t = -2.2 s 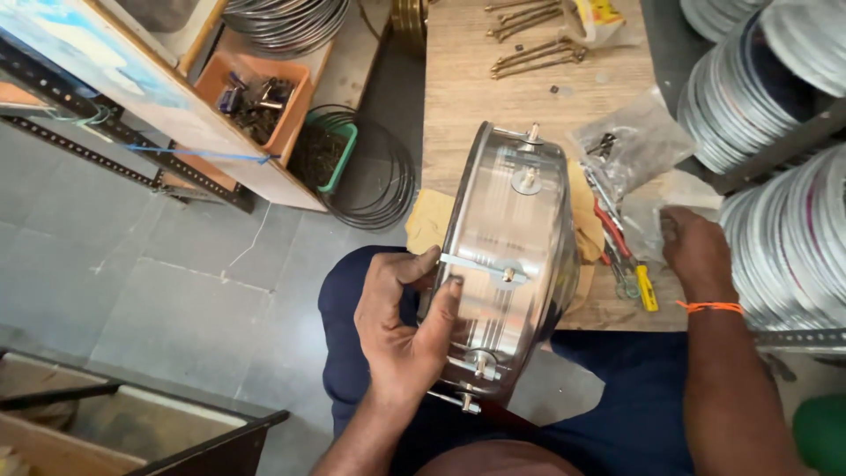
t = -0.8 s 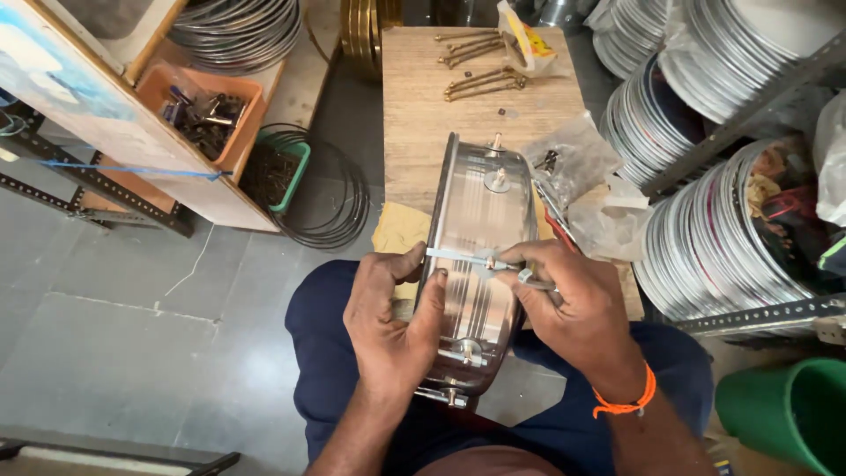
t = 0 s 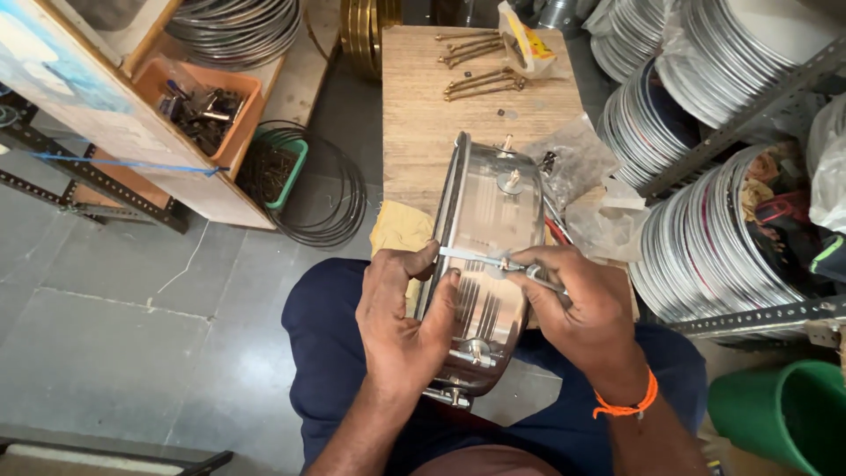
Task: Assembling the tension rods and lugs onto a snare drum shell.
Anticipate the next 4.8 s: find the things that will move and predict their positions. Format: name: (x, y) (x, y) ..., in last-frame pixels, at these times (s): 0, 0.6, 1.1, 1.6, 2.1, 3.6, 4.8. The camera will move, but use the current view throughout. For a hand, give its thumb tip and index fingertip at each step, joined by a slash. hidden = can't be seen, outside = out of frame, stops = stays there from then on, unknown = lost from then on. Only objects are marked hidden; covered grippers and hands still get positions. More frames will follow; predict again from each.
steel snare drum: (481, 267) (479, 272) (466, 307) stops
silver hooked tension rod: (547, 283) (498, 242) (457, 208) (447, 206) (448, 197) stops
small silver nut: (533, 271) hidden hidden (472, 200) (472, 191) (483, 186) (477, 184)
left hand: (452, 278)/(434, 253) (453, 278)/(433, 251) (448, 216)/(447, 209) (420, 211)/(424, 204) (418, 207)/(420, 201) (423, 206)/(429, 203) (415, 205)/(420, 197)
right hand: (514, 276)/(524, 258) (513, 172)/(499, 163) (480, 215)/(477, 185) (485, 195)/(478, 196) (477, 201)/(470, 187) (489, 182)/(489, 158) (482, 186)/(476, 164)

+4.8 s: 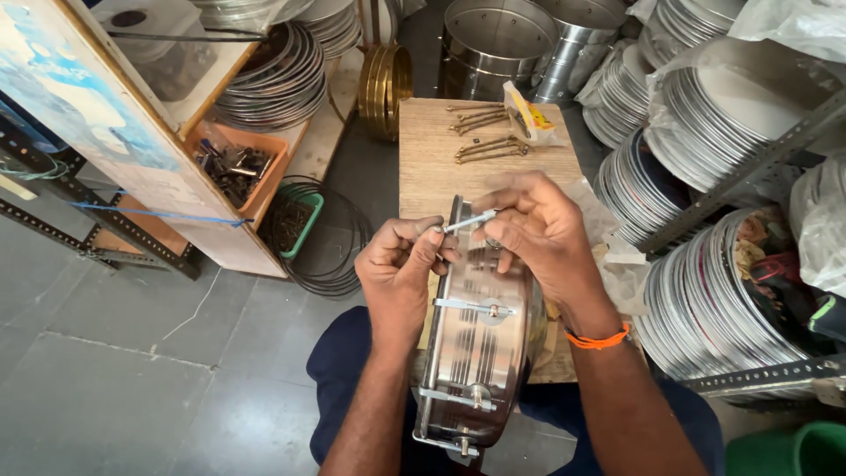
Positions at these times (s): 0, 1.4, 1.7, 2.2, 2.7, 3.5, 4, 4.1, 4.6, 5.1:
silver hooked tension rod: (467, 222) (464, 223) (464, 221) (465, 222) (465, 222) (477, 234) (479, 232) (485, 234) (474, 233) (476, 230)
small silver nut: (489, 214) (489, 215) (488, 215) (490, 215) (492, 215) (522, 199) (514, 205) (513, 206) hidden hidden
left hand: (435, 232)/(438, 226) (430, 230)/(435, 224) (431, 230)/(435, 225) (431, 228)/(436, 224) (431, 226)/(435, 222) (453, 221)/(454, 224) (457, 218)/(458, 221) (467, 224)/(468, 223) (434, 220)/(448, 205) (444, 219)/(445, 220)
right hand: (494, 216)/(488, 197) (497, 209)/(489, 215) (489, 221)/(486, 210) (495, 215)/(487, 199) (494, 218)/(490, 191) (525, 204)/(523, 188) (515, 209)/(515, 195) (515, 211)/(514, 197) (516, 228)/(511, 214) (546, 265)/(537, 245)

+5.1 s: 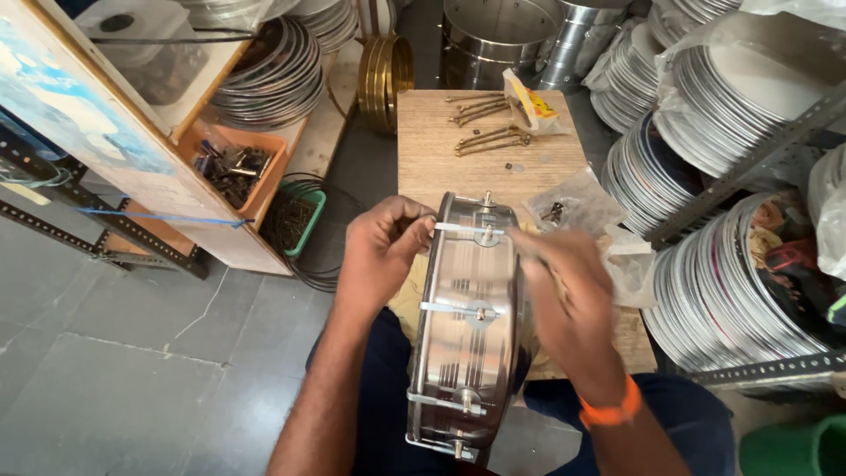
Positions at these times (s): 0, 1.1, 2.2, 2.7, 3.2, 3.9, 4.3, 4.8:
steel snare drum: (465, 323) (477, 299) (457, 287) (456, 288) (453, 289) (451, 290) (453, 294) (455, 296)
silver hooked tension rod: (464, 230) (468, 213) (455, 220) stops
left hand: (431, 219)/(433, 220) (442, 245)/(431, 203) (425, 257)/(416, 213) stops

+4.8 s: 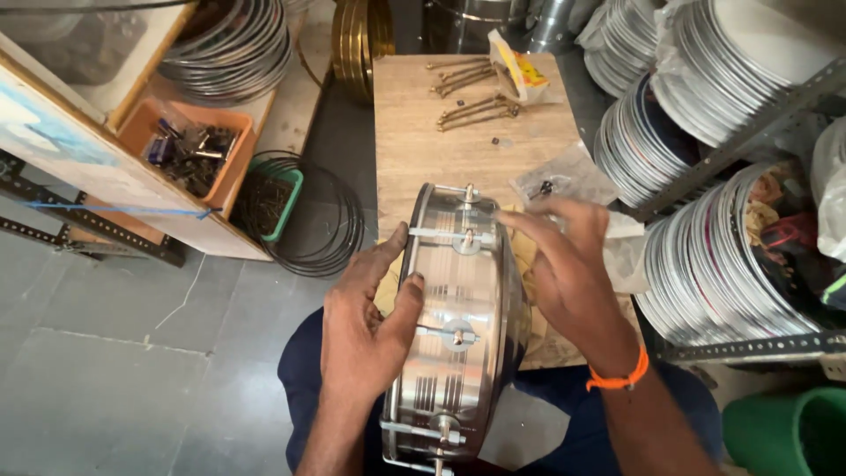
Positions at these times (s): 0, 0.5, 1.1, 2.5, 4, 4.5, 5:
steel snare drum: (453, 325) (453, 324) (452, 324) (448, 319) (454, 357) (452, 394) (451, 407)
silver hooked tension rod: (449, 235) (447, 231) (446, 231) (438, 224) (450, 281) (442, 363) (445, 396)
small silver nut: (486, 241) (480, 235) (477, 238) (472, 227) (484, 284) (484, 362) hidden
left hand: (412, 280)/(400, 228) (414, 276)/(402, 224) (415, 275)/(402, 222) (411, 272)/(398, 220) (425, 335)/(411, 279) (414, 425)/(403, 360) (412, 457)/(401, 385)
right hand: (543, 253)/(497, 218) (538, 253)/(494, 220) (523, 256)/(485, 239) (471, 240)/(483, 214) (493, 291)/(508, 283) (490, 370)/(505, 357) (468, 297)/(480, 269)

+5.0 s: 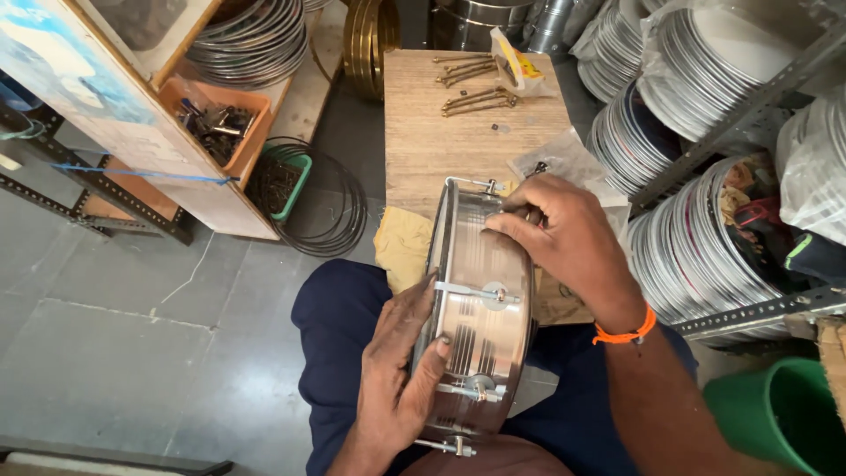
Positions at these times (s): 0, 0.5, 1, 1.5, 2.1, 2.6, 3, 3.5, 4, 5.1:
steel snare drum: (476, 311) (482, 321) (485, 306) (486, 307) (466, 239) (474, 250) (488, 214) (490, 208) stops
silver hooked tension rod: (475, 292) (506, 330) (492, 333) (510, 334) (471, 309) (468, 306) (469, 309) (467, 294) (457, 293) (462, 290)
left hand: (445, 341)/(436, 285) (468, 380)/(461, 324) (456, 372)/(451, 315) (489, 303)/(470, 236) (446, 274)/(432, 196) (438, 257)/(427, 198) (439, 254)/(414, 208) (444, 237)/(414, 198) (441, 230)/(403, 196) (435, 233)/(403, 192)
right hand: (492, 223)/(503, 202) (461, 241)/(477, 229) (520, 283)/(499, 279) (496, 278)/(473, 278) (513, 208)/(482, 206) (520, 217)/(497, 203) (515, 277)/(513, 256) (597, 221)/(599, 215) (623, 225)/(621, 218) (597, 236)/(597, 227)

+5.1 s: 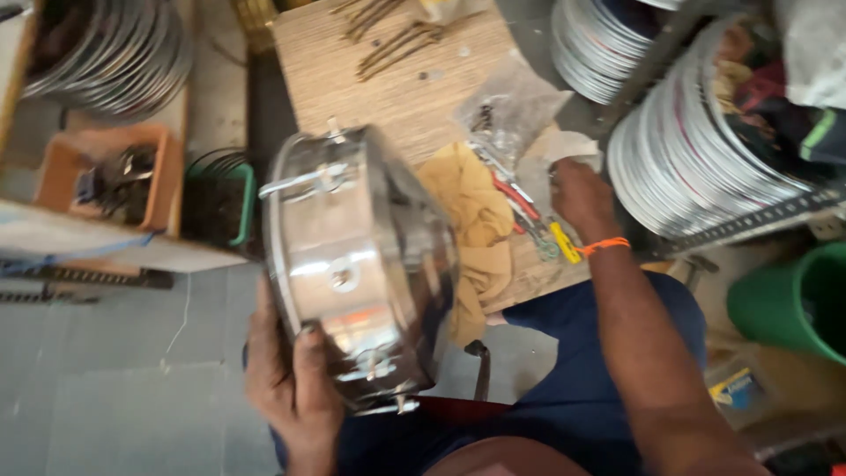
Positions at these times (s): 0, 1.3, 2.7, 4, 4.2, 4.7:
steel snare drum: (360, 267) (296, 335) stops
silver hooked tension rod: (362, 373) hidden (302, 414) stops
silver hooked tension rod: hidden (375, 386) (354, 427) (363, 413) (349, 420) (342, 422)
left hand: (303, 329)/(257, 282) (350, 436)/(326, 422) (327, 459)/(316, 443) (323, 445)/(317, 438) (325, 438)/(318, 432) (316, 435)/(314, 431)
right hand: (554, 189)/(552, 178) (419, 367)/(410, 334) (415, 413)/(421, 389) (421, 394)/(406, 360) (397, 408)/(400, 391) (389, 416)/(389, 397)

